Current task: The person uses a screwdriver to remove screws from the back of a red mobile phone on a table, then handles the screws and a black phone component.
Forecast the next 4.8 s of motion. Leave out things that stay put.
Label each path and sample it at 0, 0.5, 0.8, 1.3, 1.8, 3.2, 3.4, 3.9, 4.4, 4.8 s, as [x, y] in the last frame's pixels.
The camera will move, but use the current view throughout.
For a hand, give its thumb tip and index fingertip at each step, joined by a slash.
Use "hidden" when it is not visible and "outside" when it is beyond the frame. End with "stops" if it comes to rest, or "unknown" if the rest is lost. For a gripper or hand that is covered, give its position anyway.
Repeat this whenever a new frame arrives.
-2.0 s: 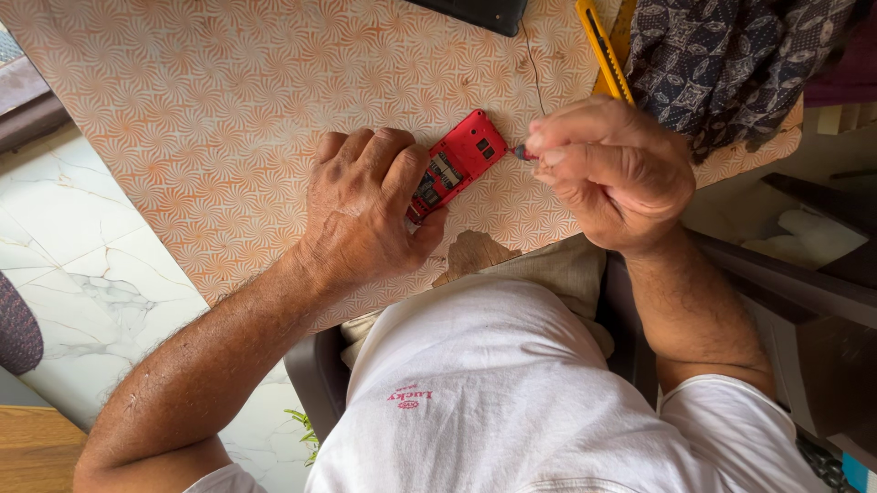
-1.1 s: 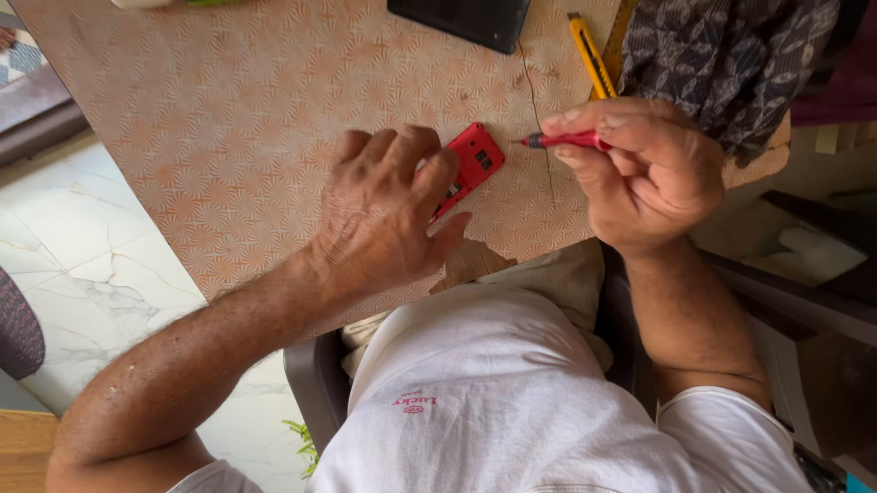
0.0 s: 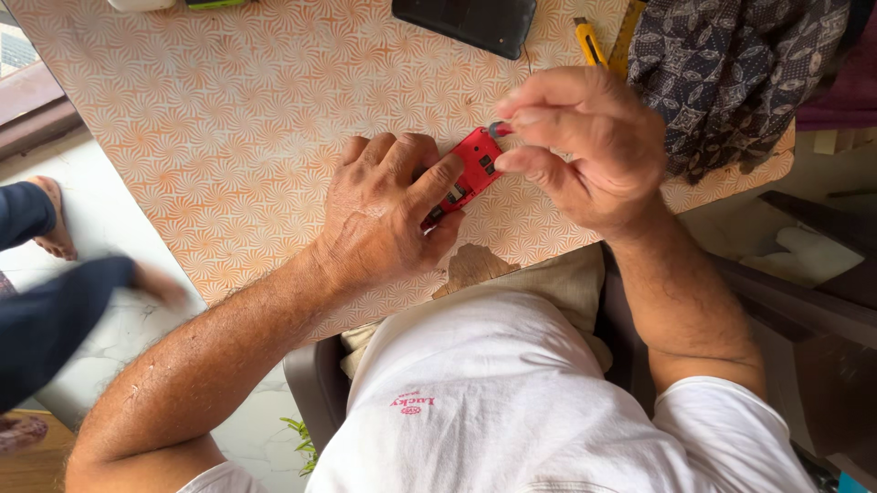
red precision screwdriver: [503, 129] [509, 130] [507, 130] [510, 129] [512, 129] [494, 131] [487, 132] [484, 132] [497, 123] [491, 122]
left hand: [451, 216]/[459, 159] [454, 215]/[463, 159] [454, 214]/[463, 157] [453, 211]/[462, 157] [454, 213]/[462, 159] [419, 235]/[416, 181] [411, 236]/[409, 187] [418, 234]/[413, 177] stops
right hand: [507, 145]/[531, 130] [510, 144]/[535, 132] [506, 153]/[529, 134] [505, 150]/[535, 131] [512, 145]/[532, 134] [492, 153]/[513, 133] [494, 142]/[505, 127] [486, 152]/[498, 135] [508, 135]/[525, 118] [503, 131]/[519, 123]

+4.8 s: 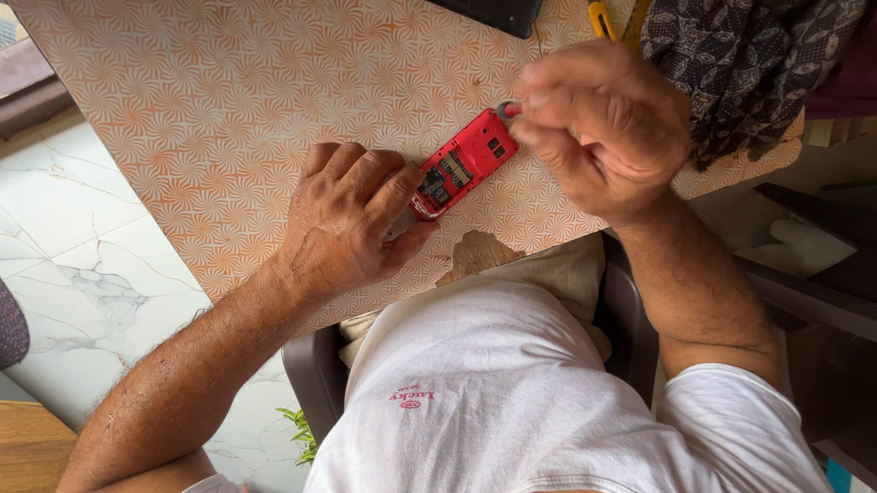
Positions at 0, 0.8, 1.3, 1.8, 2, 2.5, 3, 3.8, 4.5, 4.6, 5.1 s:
red precision screwdriver: [513, 110] [518, 107] [519, 107] [518, 106] [522, 107] [543, 87] [570, 78] [570, 113] [570, 141] stops
left hand: [432, 229]/[424, 167] [433, 228]/[427, 165] [434, 227]/[427, 167] [434, 226]/[427, 166] [433, 225]/[427, 164] [434, 229]/[425, 165] [492, 113]/[479, 80] [459, 29]/[467, 19] [437, 226]/[429, 162] [434, 219]/[427, 163] [431, 220]/[426, 166]
right hand: [525, 119]/[542, 111] [524, 117]/[542, 117] [526, 109]/[534, 110] [528, 117]/[532, 103] [528, 114]/[538, 103] [552, 92]/[573, 71] [577, 78]/[612, 51] [530, 89]/[516, 46] [574, 144]/[637, 119] [571, 150]/[632, 124] [579, 149]/[636, 132]

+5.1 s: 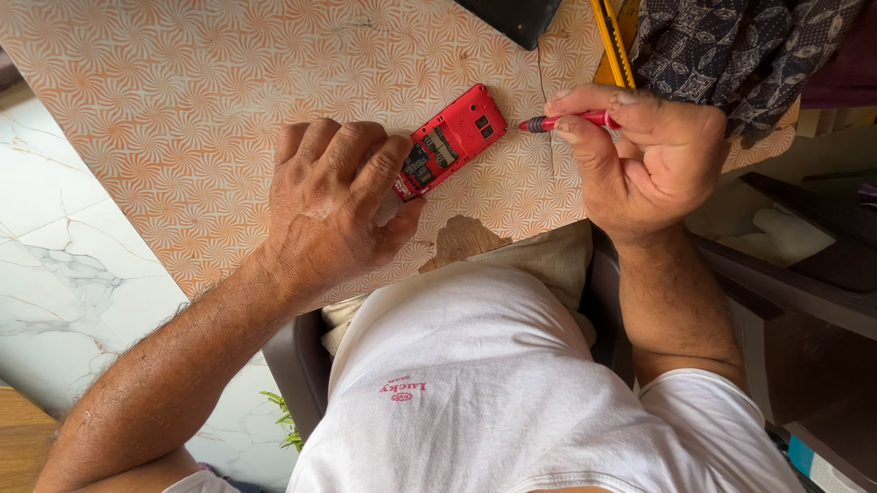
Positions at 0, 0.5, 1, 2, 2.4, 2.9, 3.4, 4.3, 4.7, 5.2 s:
red precision screwdriver: [565, 122] [567, 130] [565, 129] [534, 133] [547, 131] [561, 126] [561, 130] hidden hidden [488, 173]
red mobile phone: [448, 142] [447, 142] [448, 141] [445, 143] [446, 142] [446, 143] [444, 146] [426, 155] [425, 160] [442, 143]
right hand: [572, 125]/[634, 107] [576, 133]/[626, 116] [568, 135]/[606, 129] [549, 149]/[563, 138] [553, 139]/[570, 128] [569, 131]/[595, 114] [562, 133]/[600, 109] [434, 168]/[442, 158] [417, 162]/[424, 145] [497, 177]/[525, 150]

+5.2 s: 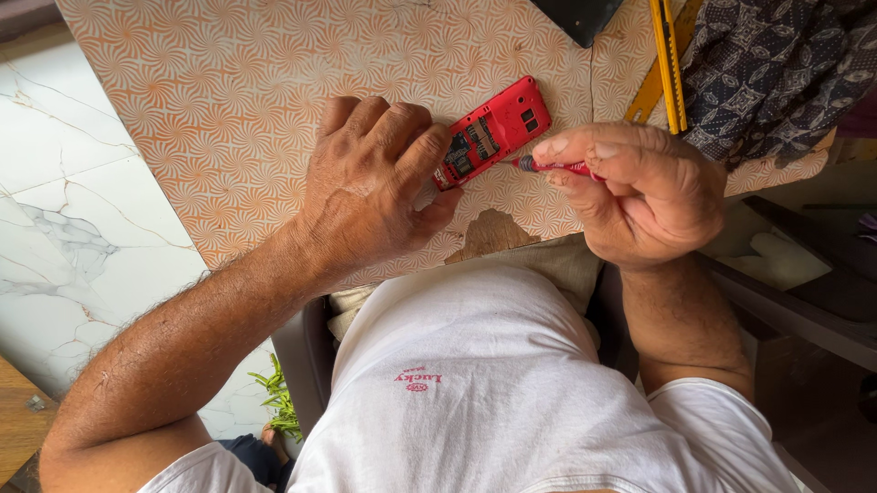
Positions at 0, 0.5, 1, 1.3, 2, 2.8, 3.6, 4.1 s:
red precision screwdriver: [551, 166] [519, 167] [507, 171] [522, 181] [521, 121] [480, 121] stops
red mobile phone: [489, 133] [491, 133] [490, 134] [488, 134] [481, 135] [471, 139] stops
right hand: [557, 171]/[596, 146] [543, 175]/[561, 172] [515, 206]/[533, 193] [522, 222]/[552, 192] [525, 142]/[565, 116] [480, 132]/[487, 120] stops

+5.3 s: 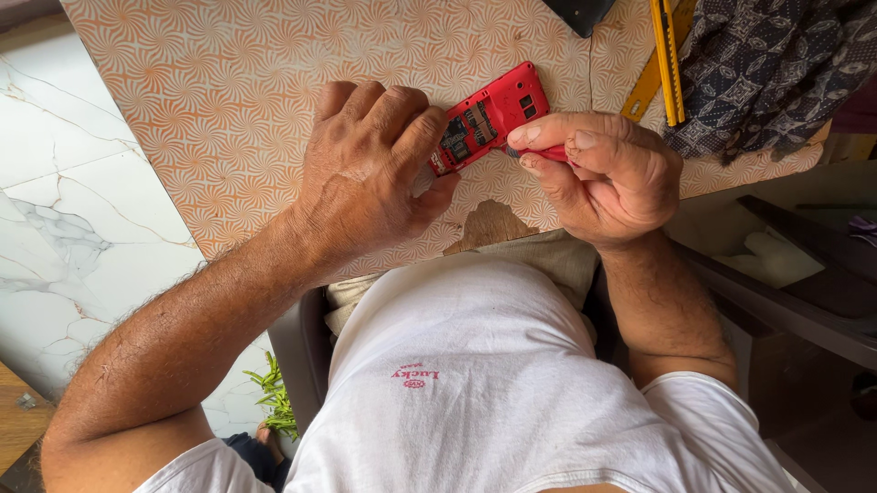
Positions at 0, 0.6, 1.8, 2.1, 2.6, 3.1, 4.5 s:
red precision screwdriver: [537, 153] [508, 159] [504, 154] [513, 156] [510, 153] [514, 160] [508, 152]
right hand: [530, 160]/[572, 139] [508, 198]/[526, 186] [507, 186]/[520, 172] [504, 187]/[522, 175] [518, 178]/[536, 170] [508, 204]/[530, 183] [527, 191]/[532, 183]

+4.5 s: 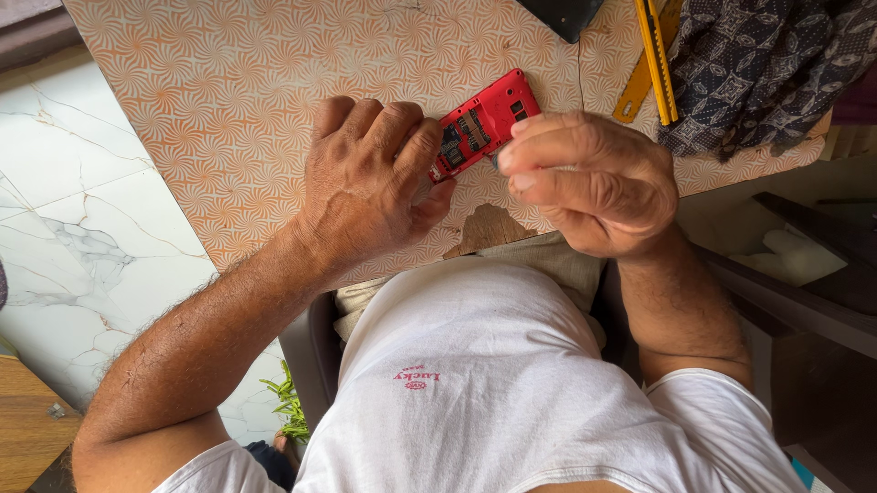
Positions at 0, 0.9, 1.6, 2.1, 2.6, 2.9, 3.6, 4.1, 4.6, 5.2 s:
red precision screwdriver: [496, 160] hidden [496, 159] [508, 160] [520, 161] [517, 160] [512, 157] [509, 155] [533, 160] [522, 156]
right hand: [517, 197]/[519, 189] [512, 190]/[515, 182] [516, 193]/[519, 189] [518, 190]/[526, 184] [538, 169]/[552, 166] [524, 162]/[546, 162] [517, 189]/[511, 187] [518, 175]/[529, 158] [534, 157]/[553, 147] [525, 158]/[544, 150]

